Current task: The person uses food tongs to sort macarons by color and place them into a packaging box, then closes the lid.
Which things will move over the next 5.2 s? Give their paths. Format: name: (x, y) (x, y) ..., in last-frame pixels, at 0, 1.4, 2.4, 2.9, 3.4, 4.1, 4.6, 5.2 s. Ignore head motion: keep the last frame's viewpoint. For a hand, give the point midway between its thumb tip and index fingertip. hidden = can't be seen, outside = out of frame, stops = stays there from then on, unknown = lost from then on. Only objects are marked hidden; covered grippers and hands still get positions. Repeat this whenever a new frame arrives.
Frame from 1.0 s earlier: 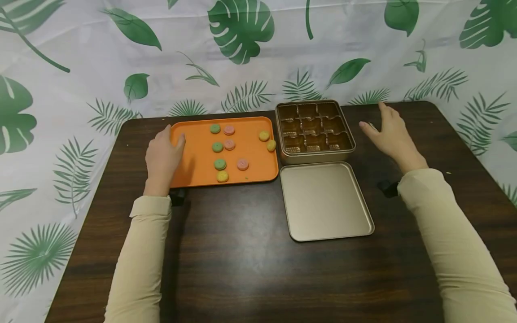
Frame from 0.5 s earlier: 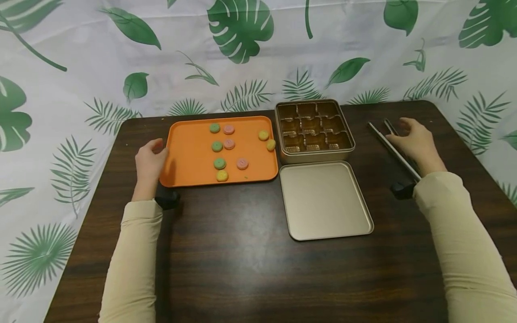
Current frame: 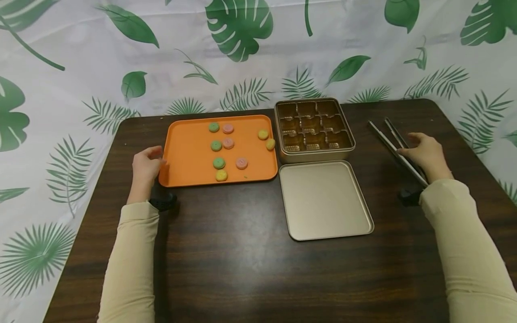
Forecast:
metal food tongs: (397, 150) (399, 145) (359, 120) (309, 130) (280, 156) (264, 174) (258, 175) (258, 173)
right hand: (407, 141) (408, 151) (365, 122) (324, 137) (298, 161) (278, 176) (270, 177) (269, 175)

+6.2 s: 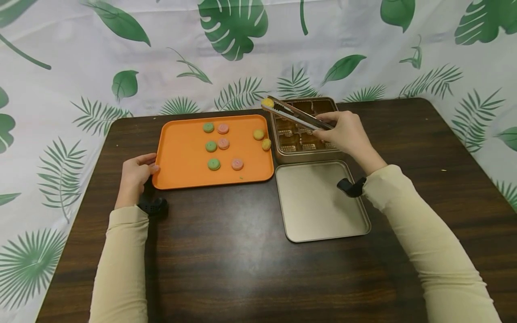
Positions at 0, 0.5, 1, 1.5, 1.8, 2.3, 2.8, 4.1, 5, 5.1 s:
metal food tongs: (304, 118) (316, 120) (317, 122) (312, 123) (303, 130) (294, 140) (293, 143) (298, 135) (323, 134) (323, 135)
orange tray: (213, 152) (213, 152) (213, 152) (213, 152) (213, 152) (202, 154) stops
yellow macaron: (267, 103) (285, 106) (287, 109) hidden hidden hidden hidden hidden hidden hidden
yellow macaron: (266, 144) (266, 144) (266, 144) (266, 144) (266, 144) (266, 144) (255, 147) (257, 128) (287, 123) (287, 124)
left hand: (159, 160) (159, 160) (160, 160) (160, 160) (160, 160) (149, 163) stops
right hand: (317, 125) (329, 126) (329, 128) (326, 130) (317, 135) (306, 143) (300, 144) (304, 137) (333, 138) (334, 138)

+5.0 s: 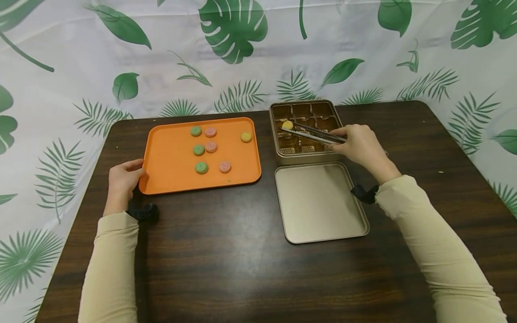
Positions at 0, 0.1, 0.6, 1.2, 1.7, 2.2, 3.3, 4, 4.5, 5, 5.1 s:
metal food tongs: (322, 136) (322, 137) (317, 132) (294, 130) (283, 140) (279, 142) (276, 153) (285, 138) (319, 140) (330, 149) (330, 149)
yellow macaron: (246, 136) (246, 136) (246, 136) (246, 136) (246, 136) (245, 139) (238, 154) (246, 130) (279, 131) (290, 139) (290, 139)
right hand: (332, 140) (332, 140) (329, 138) (303, 132) (286, 141) (279, 144) (278, 154) (295, 140) (331, 145) (343, 152) (343, 152)

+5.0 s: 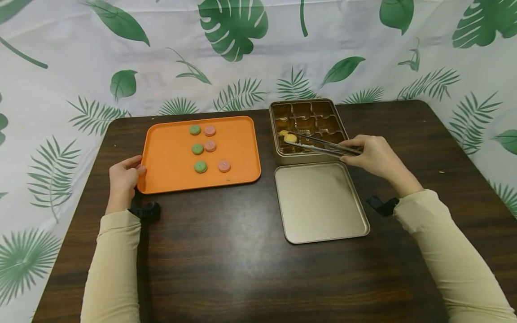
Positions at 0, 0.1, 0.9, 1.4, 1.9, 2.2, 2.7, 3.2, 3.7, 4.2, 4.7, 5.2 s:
metal food tongs: (330, 148) (330, 148) (322, 147) (302, 153) (282, 163) (277, 167) (271, 169) (266, 169) (265, 169) (269, 160) (300, 129) (330, 118)
yellow macaron: (290, 138) (290, 138) (287, 150) stops
pink macaron: (225, 165) (225, 165) (225, 165) (225, 165) (225, 165) (225, 165) (225, 165) (225, 165) (224, 165) (228, 154) (260, 115) (297, 103)
right hand: (344, 151) (343, 152) (334, 151) (316, 156) (296, 164) (289, 168) (280, 170) (275, 170) (273, 169) (279, 161) (313, 134) (342, 125)

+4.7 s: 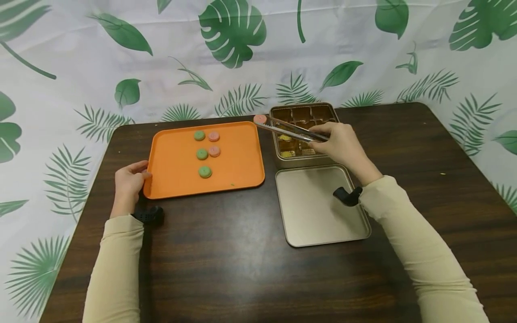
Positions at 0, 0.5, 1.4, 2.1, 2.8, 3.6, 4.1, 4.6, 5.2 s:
metal food tongs: (300, 133) (329, 121) (329, 122) (288, 129) (260, 148) (256, 151) (259, 143) (287, 128) (327, 131)
pink macaron: (260, 119) (296, 107) hidden (294, 118) stops
pink macaron: (214, 151) (214, 151) (214, 151) (214, 151) (214, 151) (218, 151) (220, 138) (245, 117) (291, 119)
right hand: (312, 137) (341, 128) (343, 130) (300, 132) (269, 150) (263, 151) (269, 144) (300, 132) (342, 138)

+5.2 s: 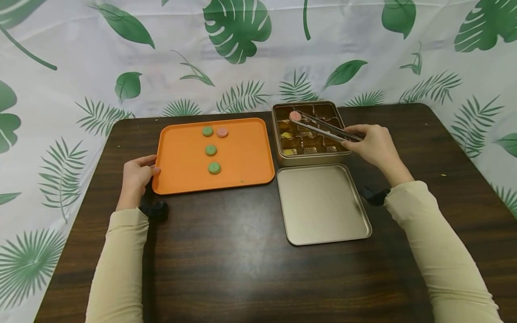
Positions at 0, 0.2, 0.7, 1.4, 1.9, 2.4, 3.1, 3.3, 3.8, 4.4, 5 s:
metal food tongs: (330, 130) (335, 135) (341, 139) (340, 137) (314, 125) (273, 127) (255, 134) (255, 134) (255, 136) (264, 125) (315, 122)
pink macaron: (295, 117) (299, 120) (307, 125) (307, 135) stops
pink macaron: (222, 132) (222, 132) (222, 132) (222, 132) (222, 132) (222, 132) (222, 132) (222, 132) (220, 135) (225, 118) (272, 111)
right hand: (346, 137) (349, 141) (357, 145) (355, 143) (328, 130) (284, 130) (260, 134) (259, 135) (259, 136) (275, 128) (330, 127)

